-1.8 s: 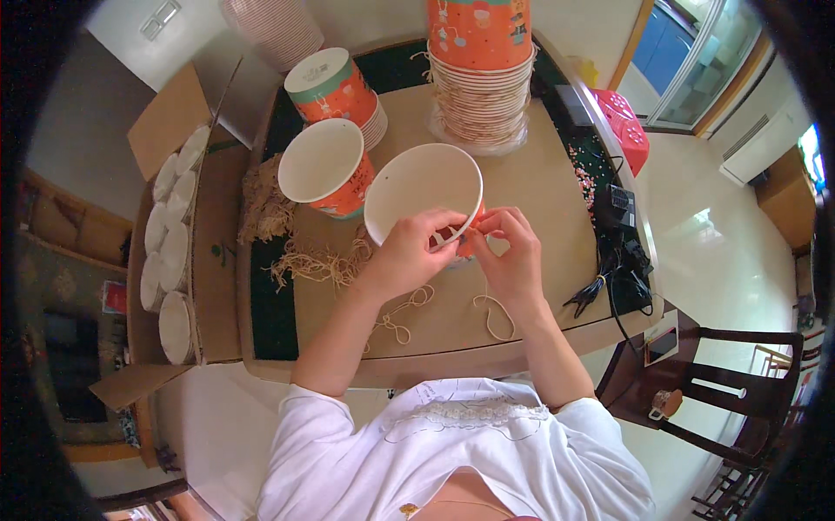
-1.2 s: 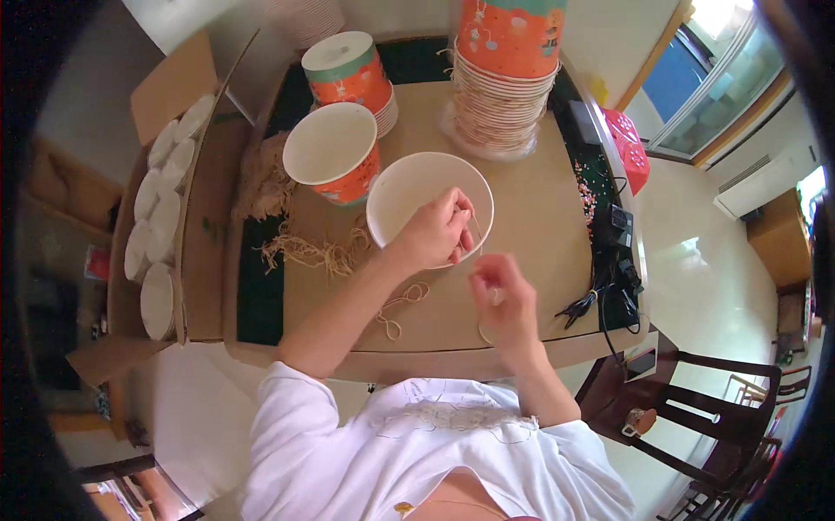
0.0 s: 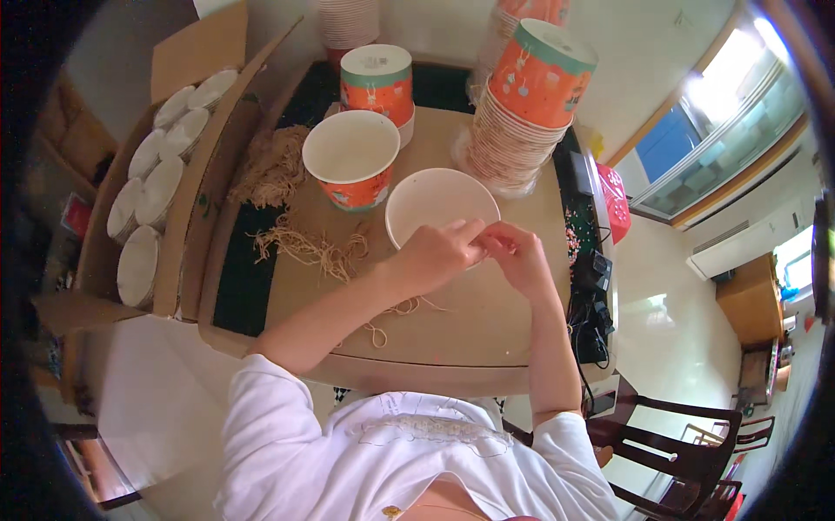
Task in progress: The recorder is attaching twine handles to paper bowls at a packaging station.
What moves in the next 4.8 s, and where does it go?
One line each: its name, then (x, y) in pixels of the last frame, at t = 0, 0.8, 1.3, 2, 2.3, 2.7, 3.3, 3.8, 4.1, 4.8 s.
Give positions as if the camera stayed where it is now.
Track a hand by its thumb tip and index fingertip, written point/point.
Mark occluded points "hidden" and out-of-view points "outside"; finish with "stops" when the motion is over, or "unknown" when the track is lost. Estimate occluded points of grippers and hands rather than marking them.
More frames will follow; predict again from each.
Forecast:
orange paper bowl with white interior: (441, 214) (419, 232) (411, 234) (407, 233) (406, 232) (409, 230) (414, 232) (416, 238) (414, 240) (409, 232)
piece of beige twine: (434, 306) (455, 263) (458, 255) (459, 244) (451, 242) (450, 244) (451, 243) (449, 242) (449, 240) (467, 252)
left hand: (474, 256)/(474, 250) (472, 244)/(473, 250) (466, 244)/(468, 246) (458, 243)/(460, 247) (445, 240)/(447, 240) (441, 240)/(440, 240) (447, 234)/(446, 237) (446, 233)/(445, 237) (442, 228)/(438, 234) (456, 253)/(456, 246)
right hand: (485, 243)/(481, 240) (481, 258)/(483, 244) (474, 255)/(475, 252) (465, 249)/(471, 246) (456, 249)/(462, 239) (455, 249)/(461, 244) (454, 249)/(459, 244) (455, 249)/(458, 246) (457, 248)/(459, 250) (470, 264)/(472, 257)

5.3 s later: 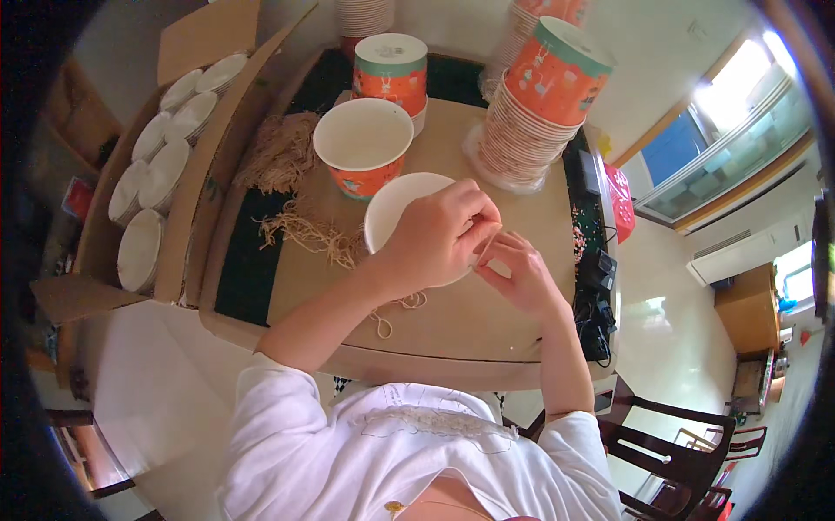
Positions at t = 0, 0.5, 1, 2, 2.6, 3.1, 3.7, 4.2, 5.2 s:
orange paper bowl with white interior: (411, 219) (438, 278) (482, 214) (481, 200) (481, 200) (489, 257) (482, 221) (493, 216) (483, 215)
piece of beige twine: (488, 245) (464, 211) (471, 253) (469, 174) (510, 266) (542, 286) (524, 266) (507, 247) (487, 236)
left hand: (487, 225)/(485, 221) (449, 199)/(442, 192) (468, 254)/(464, 252) (513, 219)/(515, 223) (501, 270)/(502, 263) (467, 297)/(473, 277) (477, 271)/(468, 266) (481, 255)/(477, 238) (487, 267)/(502, 260)
right hand: (482, 269)/(484, 260) (492, 280)/(495, 267) (512, 199)/(494, 191) (513, 264)/(517, 245) (531, 252)/(521, 247) (601, 251)/(594, 250) (608, 300)/(605, 297) (509, 254)/(503, 256) (502, 262)/(498, 264)

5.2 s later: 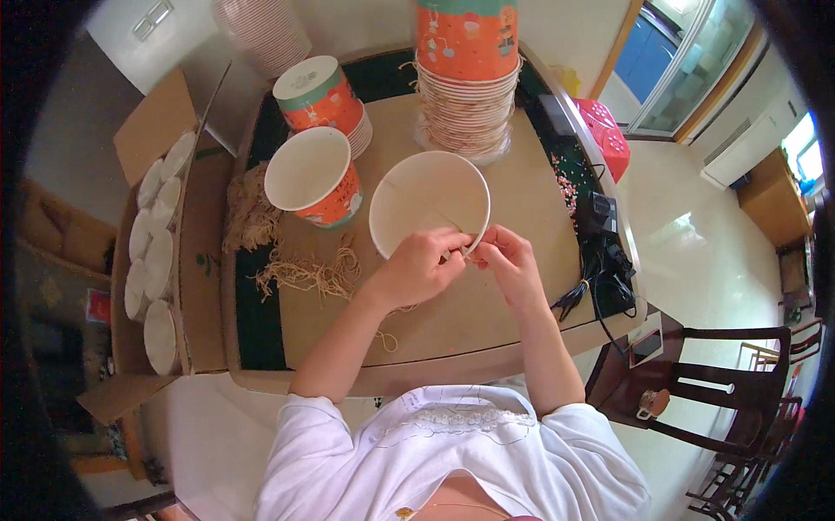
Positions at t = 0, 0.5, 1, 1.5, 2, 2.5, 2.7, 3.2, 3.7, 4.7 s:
orange paper bowl with white interior: (429, 208) (418, 212) (408, 229) (408, 229) (408, 229) (408, 229) (408, 229) (408, 229) (408, 229) (423, 221)
piece of beige twine: (451, 224) (468, 240) (474, 251) (467, 270) (475, 312) (446, 287) (452, 287) (429, 301) (454, 300) (464, 253)
left hand: (460, 256)/(475, 244) (457, 234)/(456, 233) (444, 247)/(450, 237) (453, 271)/(458, 255) (453, 306)/(462, 296) (444, 317)/(459, 309) (445, 303)/(452, 293) (463, 315)/(461, 309) (454, 280)/(447, 276) (451, 268)/(460, 249)
right hand: (478, 245)/(474, 249) (480, 246)/(474, 252) (483, 251)/(480, 251) (480, 271)/(481, 270) (476, 279)/(461, 300) (461, 293)/(457, 299) (460, 301)/(461, 298) (463, 318)/(473, 285) (466, 295)/(467, 294) (468, 258)/(470, 256)

